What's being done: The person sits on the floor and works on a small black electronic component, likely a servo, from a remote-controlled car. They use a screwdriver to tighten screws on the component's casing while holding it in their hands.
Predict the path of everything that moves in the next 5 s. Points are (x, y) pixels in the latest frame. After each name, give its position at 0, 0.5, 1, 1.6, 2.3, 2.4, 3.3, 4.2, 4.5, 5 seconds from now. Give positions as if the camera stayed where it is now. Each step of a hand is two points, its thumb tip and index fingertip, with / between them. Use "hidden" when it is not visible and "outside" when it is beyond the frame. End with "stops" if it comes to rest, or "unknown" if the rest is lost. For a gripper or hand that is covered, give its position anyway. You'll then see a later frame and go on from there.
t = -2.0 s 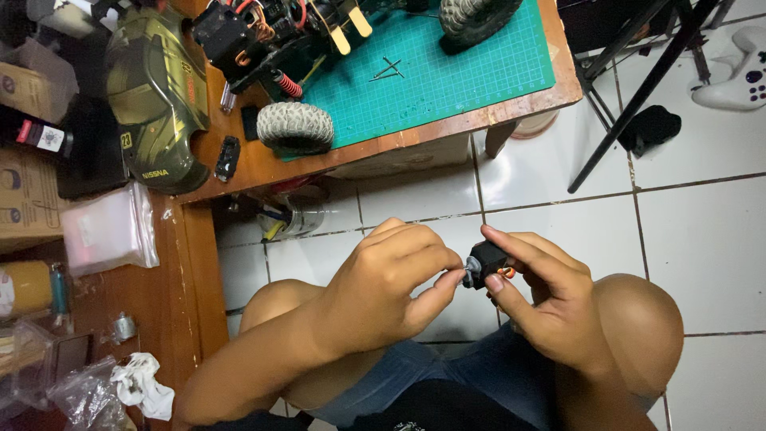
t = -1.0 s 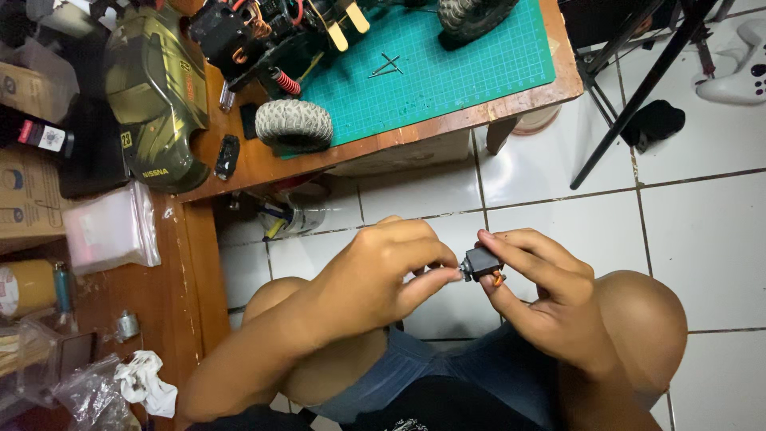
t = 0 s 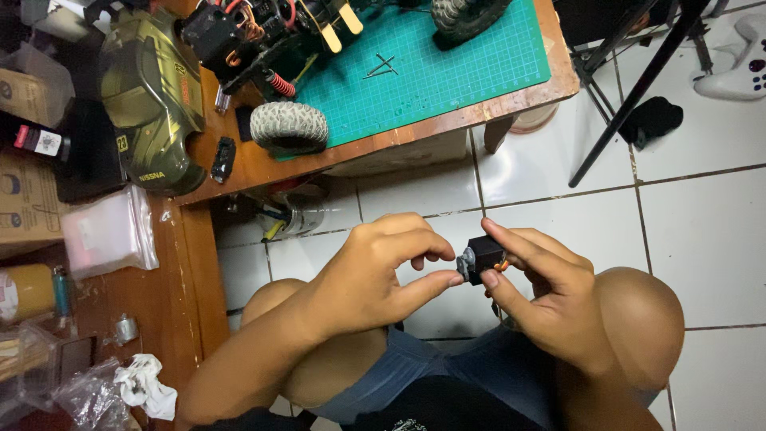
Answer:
left hand: (455, 285)/(449, 258) (457, 274)/(453, 253) (455, 265)/(453, 249) (455, 263)/(453, 242) (456, 258)/(456, 240) (457, 257)/(456, 238) (460, 260)/(461, 238) (456, 251)/(455, 232) (456, 245)/(459, 239) (460, 248)/(467, 232)

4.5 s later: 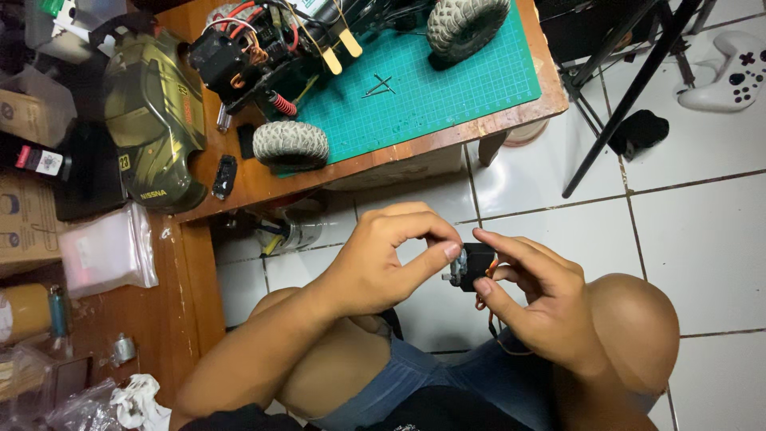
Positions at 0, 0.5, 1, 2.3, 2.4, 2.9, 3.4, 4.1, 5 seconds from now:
black servo body with gears and orange wire: (474, 265) (476, 259) (477, 266) (466, 264) (466, 263) (470, 262) (473, 260) (473, 261) (477, 246)
left hand: (453, 251)/(456, 246) (457, 254)/(464, 239) (462, 260)/(468, 247) (450, 253)/(455, 244) (447, 249)/(453, 239) (447, 261)/(446, 248) (449, 267)/(444, 255) (452, 270)/(450, 254) (445, 257)/(449, 235)
right hand: (478, 286)/(479, 233) (483, 269)/(477, 232) (483, 273)/(475, 236) (475, 277)/(470, 228) (473, 280)/(466, 233) (473, 280)/(469, 234) (473, 279)/(472, 231) (472, 278)/(470, 236) (482, 263)/(482, 216)

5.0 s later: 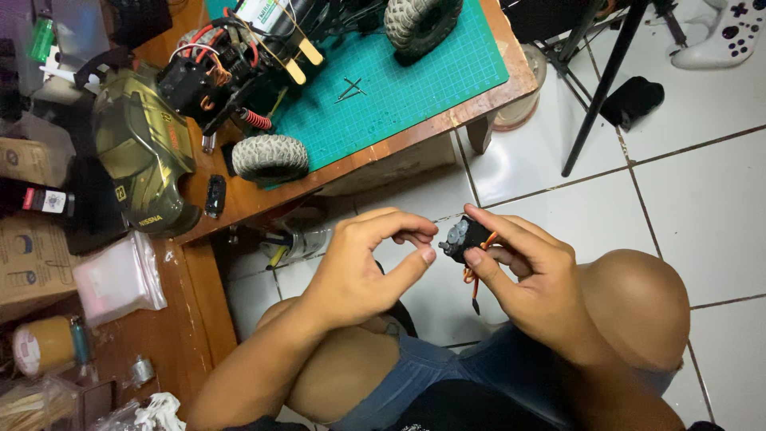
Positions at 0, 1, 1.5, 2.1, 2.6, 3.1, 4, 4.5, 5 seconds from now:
black servo body with gears and orange wire: (466, 239) (474, 226) (487, 225) (514, 195) (502, 191) (510, 189) (492, 200) (498, 229) (497, 238)
black servo top cover with bearing: (215, 195) (215, 195) (215, 195) (215, 195) (215, 195) (223, 204) (291, 239) (391, 245) (437, 253)
left hand: (430, 253)/(433, 232) (435, 246)/(430, 223) (400, 237)/(392, 202) (417, 169)/(439, 200) (234, 238)/(214, 233) (237, 214)/(212, 209) (295, 255)/(275, 231) (384, 262)/(385, 227) (433, 256)/(443, 225)
right hand: (471, 256)/(468, 209) (477, 249)/(482, 196) (487, 244)/(491, 194) (523, 200)/(517, 163) (511, 194)/(507, 160) (512, 197)/(512, 161) (496, 221)/(498, 165) (505, 253)/(502, 196) (500, 261)/(502, 207)

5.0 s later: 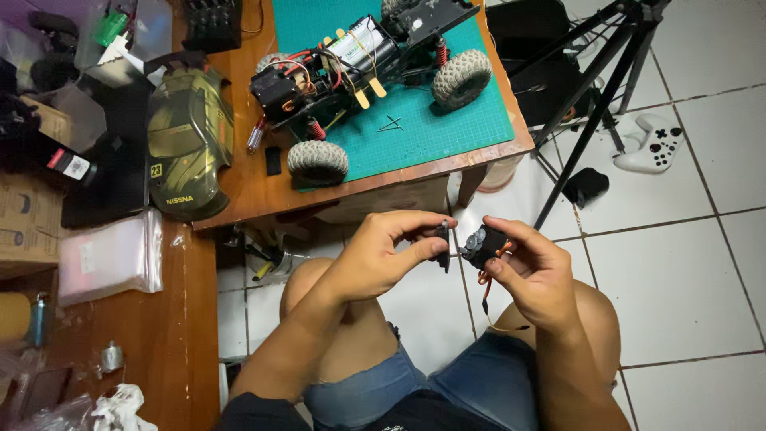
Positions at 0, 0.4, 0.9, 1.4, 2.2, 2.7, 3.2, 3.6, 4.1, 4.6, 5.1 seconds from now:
black servo body with gears and orange wire: (483, 245) (483, 252) (480, 257) (479, 259) (477, 258) (472, 254) (470, 256) (468, 254) (472, 254) stops
black servo top cover with bearing: (442, 245) (446, 239) (461, 252) (463, 257) (461, 257) (457, 255) (457, 256) (454, 253) (458, 253) (456, 251) (463, 252)
left hand: (438, 247)/(448, 225) (434, 259)/(445, 246) (441, 279)/(462, 268) (449, 289)/(453, 259) (452, 282)/(454, 255) (449, 269)/(450, 242) (451, 268)/(452, 243) (448, 265)/(452, 241) (452, 265)/(455, 240) (447, 254)/(447, 225) (282, 189)/(264, 183)
right hand: (485, 263)/(489, 222) (491, 265)/(487, 228) (484, 271)/(478, 235) (482, 272)/(478, 233) (476, 274)/(473, 230) (471, 277)/(474, 226) (469, 279)/(471, 231) (466, 273)/(468, 231) (469, 269)/(472, 230) (468, 273)/(471, 226) (463, 271)/(464, 222)

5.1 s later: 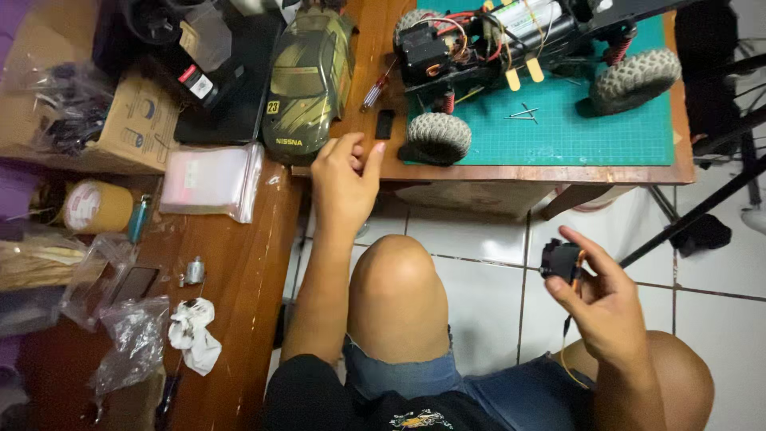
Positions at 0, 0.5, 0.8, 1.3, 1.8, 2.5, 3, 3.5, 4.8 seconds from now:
black servo body with gears and orange wire: (564, 261) (548, 274) (538, 288) (541, 283) (538, 283) (547, 289) (548, 295) (525, 295) (549, 295)
black servo top cover with bearing: (549, 260) (533, 268) (517, 279) (514, 280) (513, 280) hidden hidden hidden hidden
flat black servo bottom cover: (384, 123) (369, 127) (467, 224) (508, 238) (510, 252) (528, 274) (546, 288) (555, 287) (556, 288)
left hand: (381, 144)/(364, 133) (367, 142)/(358, 128) (450, 234)/(451, 211) (480, 245)/(488, 228) (488, 251)/(493, 233) (504, 291)/(515, 267) (515, 298)/(529, 276) (489, 288)/(543, 282) (543, 309)/(559, 278)
right hand: (546, 280)/(561, 229) (519, 296)/(553, 246) (511, 309)/(544, 264) (522, 300)/(568, 253) (527, 296)/(568, 256) (534, 296)/(575, 266) (533, 299)/(574, 271) (523, 315)/(564, 261) (518, 310)/(569, 275)

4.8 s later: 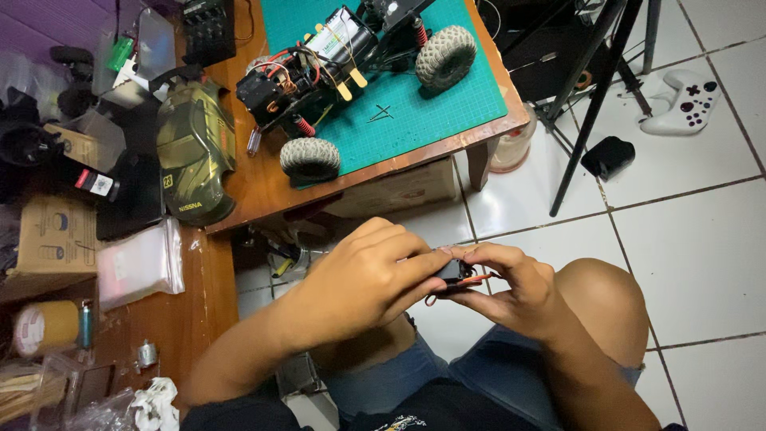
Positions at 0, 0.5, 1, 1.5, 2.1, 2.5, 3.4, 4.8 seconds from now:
black servo body with gears and orange wire: (455, 277) (464, 285) (467, 293) (473, 289) (474, 289) (475, 289) (474, 275) (378, 354)
flat black servo bottom cover: (449, 269) (454, 282) (456, 288) (466, 283) (468, 284) (468, 282) (470, 258) (378, 346)
left hand: (441, 291)/(446, 259) (443, 301)/(449, 271) (445, 306)/(449, 275) (456, 301)/(455, 266) (457, 306)/(461, 269) (455, 303)/(460, 268) (455, 304)/(454, 254) outside
right hand: (447, 298)/(470, 252) (451, 289)/(471, 257) (470, 305)/(492, 257) (478, 297)/(490, 269) (482, 293)/(491, 268) (479, 298)/(492, 266) (480, 299)/(485, 251) (381, 377)/(382, 338)

